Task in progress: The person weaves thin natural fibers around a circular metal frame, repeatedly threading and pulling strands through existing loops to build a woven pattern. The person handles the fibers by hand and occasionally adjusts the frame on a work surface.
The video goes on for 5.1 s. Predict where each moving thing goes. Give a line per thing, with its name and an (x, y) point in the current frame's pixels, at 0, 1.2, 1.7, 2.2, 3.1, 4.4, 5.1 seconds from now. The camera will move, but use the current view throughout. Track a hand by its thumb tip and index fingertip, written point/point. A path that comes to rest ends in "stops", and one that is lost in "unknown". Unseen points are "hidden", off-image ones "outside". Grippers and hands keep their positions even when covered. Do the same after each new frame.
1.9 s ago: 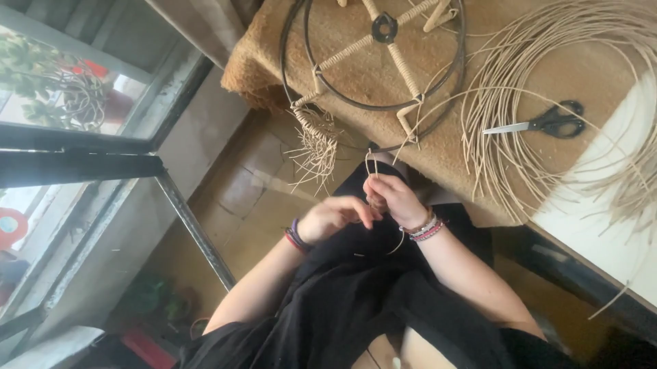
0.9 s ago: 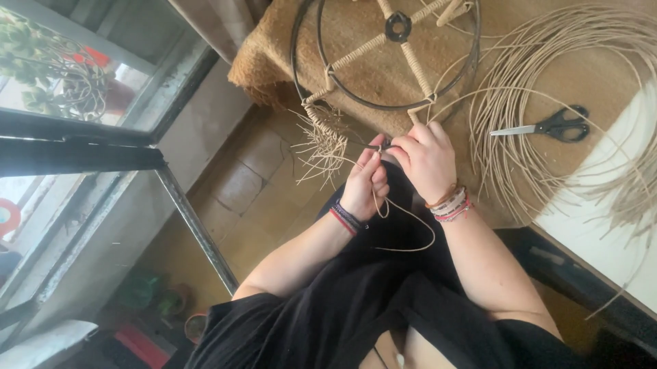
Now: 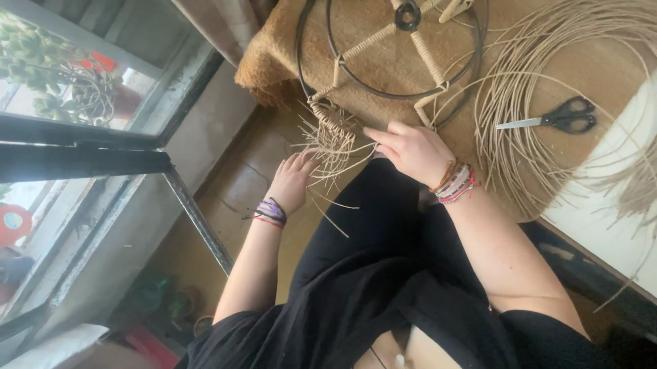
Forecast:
thin tan fiber strand: hidden (427, 230) (414, 249) (427, 242) (366, 166) (399, 190) (380, 165)
left hand: (307, 182)/(319, 161) (363, 139)/(373, 154) (358, 130)/(376, 131) (419, 165)/(437, 178) (299, 116)/(315, 123) (397, 188)/(389, 195) (380, 143)/(375, 127)
right hand: (379, 147)/(367, 132) (476, 194)/(467, 200) (493, 215)/(483, 219) (440, 209)/(431, 214) (444, 205)/(437, 207) (406, 166)/(394, 157) (391, 167)/(386, 162)

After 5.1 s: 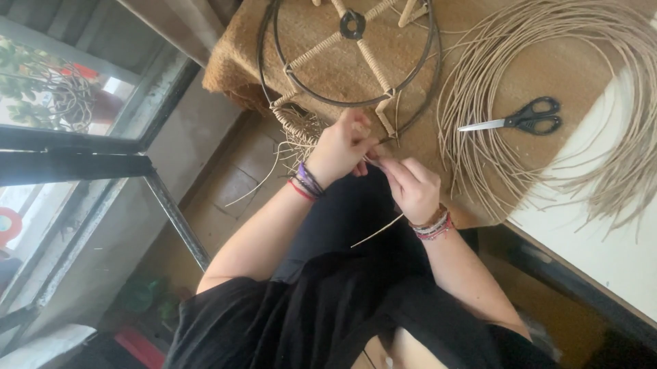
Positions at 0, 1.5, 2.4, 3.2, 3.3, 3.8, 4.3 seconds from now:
thin tan fiber strand: (374, 162) (368, 164) (356, 163) (370, 186) (373, 185) (372, 198) (372, 201)
left hand: (373, 141)/(368, 125) (356, 159)/(363, 153) (283, 119)/(290, 146) (353, 158)/(354, 148) (364, 135)/(373, 134) (360, 143)/(373, 150) (368, 155)/(378, 169)
right hand: (385, 164)/(380, 159) (374, 175)/(364, 179) (374, 169)/(372, 179) (367, 181)/(366, 183) (368, 185)/(372, 184) (372, 141)/(374, 138) (375, 140)/(378, 138)

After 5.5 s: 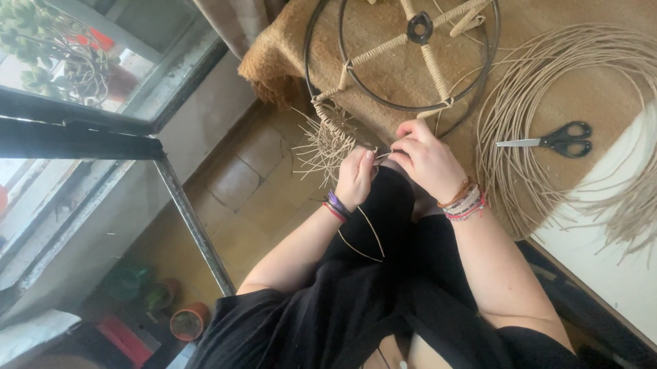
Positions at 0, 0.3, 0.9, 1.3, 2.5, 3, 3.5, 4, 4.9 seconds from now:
circular metal frame: (406, 51) (410, 51) (428, 53) (433, 53) (430, 50) (434, 48) (423, 26) stops
thin tan fiber strand: (355, 203) (353, 200) (330, 157) (332, 159) hidden hidden hidden hidden hidden
black-handled scissors: (550, 140) (550, 140) (550, 140) (550, 140) (550, 140) (550, 140) (550, 140) (550, 140) (594, 145)
left hand: (368, 152)/(374, 164) (387, 159)/(374, 141) (356, 160)/(351, 159) (354, 161)/(346, 172) (358, 122)/(318, 97) (367, 174)/(342, 133) (492, 129)/(503, 115) (498, 79)/(481, 76) (489, 127)/(512, 95)
right hand: (391, 156)/(393, 147) (383, 154)/(382, 145) (379, 152)/(387, 149) (379, 151)/(375, 138) (386, 152)/(387, 150) (387, 154)/(382, 140) (486, 197)/(493, 175) (506, 198)/(507, 181) (551, 137)/(547, 132)

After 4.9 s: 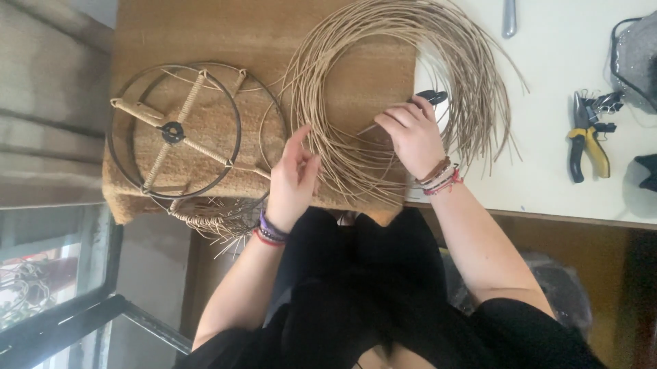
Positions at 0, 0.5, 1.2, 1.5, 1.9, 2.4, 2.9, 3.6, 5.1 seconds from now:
circular metal frame: (191, 137) (191, 137) (191, 137) (191, 137) (191, 137) (191, 137) (191, 137) (191, 137) (193, 168)
thin tan fiber strand: (311, 164) (335, 205) (377, 224) (372, 260) (349, 307) (363, 272) (347, 291) (328, 207) (306, 250)
black-handled scissors: (404, 115) (405, 130) stops
left hand: (310, 159)/(306, 127) (295, 162)/(298, 140) (295, 126)/(306, 127) (348, 195)/(360, 204) (347, 221)/(375, 215) (350, 228)/(374, 226) (282, 190)/(306, 202) (253, 163)/(266, 163) (287, 209)/(260, 192)
right hand: (382, 121)/(378, 118) (366, 179)/(361, 159) (421, 205)/(407, 212) (416, 213)/(398, 220) (359, 251)/(353, 269) (377, 263)/(385, 283) (399, 239)/(394, 259) (396, 241)/(402, 247) (279, 203)/(276, 199)

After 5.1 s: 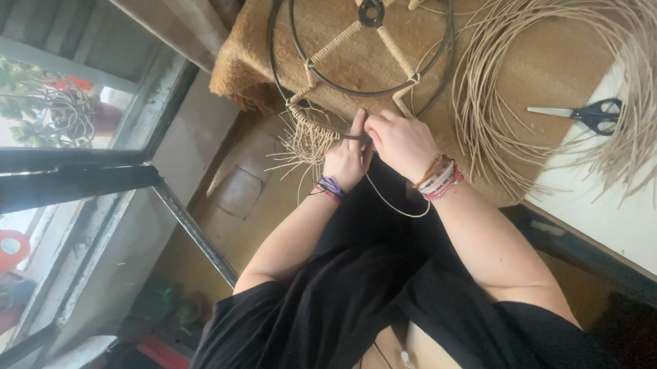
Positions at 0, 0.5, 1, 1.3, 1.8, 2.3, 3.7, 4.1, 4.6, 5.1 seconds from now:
circular metal frame: (364, 39) (345, 32) (345, 32) (345, 32) (345, 32) (345, 32) (345, 32) (345, 32) (345, 32) (335, 22)
thin tan fiber strand: (376, 189) (392, 179) (390, 160) (385, 149) (370, 154) (357, 150) (353, 154) (346, 151) (348, 171) (365, 194)
left hand: (371, 142)/(362, 111) (396, 193)/(390, 195) (373, 122)/(371, 94) (370, 153)/(375, 143) (369, 182)/(367, 142) (348, 124)/(349, 128) (268, 150)/(304, 180) (302, 147)/(328, 171) (339, 131)/(347, 129) (346, 139)/(361, 136)
right hand: (371, 131)/(369, 126) (389, 165)/(377, 154) (388, 150)/(385, 146) (393, 147)/(393, 154) (379, 155)/(368, 154) (371, 162)/(370, 167) (357, 170)/(347, 193) (349, 173)/(342, 175) (352, 180)/(354, 187) (352, 126)/(366, 122)

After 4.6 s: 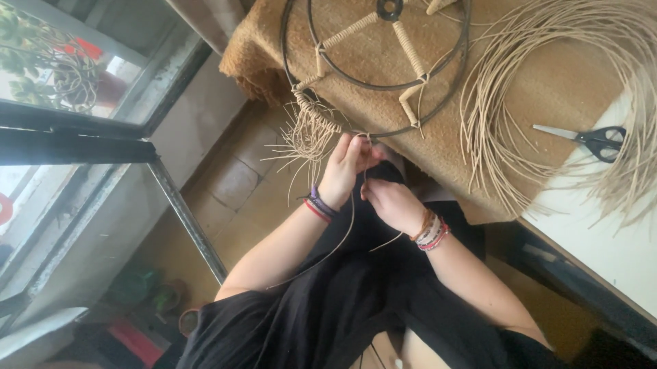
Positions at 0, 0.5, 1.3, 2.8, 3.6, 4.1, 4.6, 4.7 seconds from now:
circular metal frame: (380, 35) (379, 34) (383, 35) (398, 27) stops
thin tan fiber strand: (362, 179) (376, 205) (342, 193) hidden hidden hidden hidden hidden
thin tan fiber strand: hidden hidden hidden (499, 85) (485, 226) (464, 234) (461, 244) (452, 251)
left hand: (359, 139)/(366, 138) (364, 148)/(379, 147) (367, 149)/(355, 161) (405, 188)/(401, 184) (463, 147)/(484, 153) (450, 132)/(460, 141) (448, 152)/(464, 156) (462, 181)/(478, 183)
right hand: (364, 189)/(365, 196) (373, 136)/(387, 134) (377, 140)/(388, 137) (504, 98)/(501, 82) (514, 173)/(492, 169) (552, 205)/(536, 194) (517, 241)/(500, 238) (491, 238)/(477, 236)

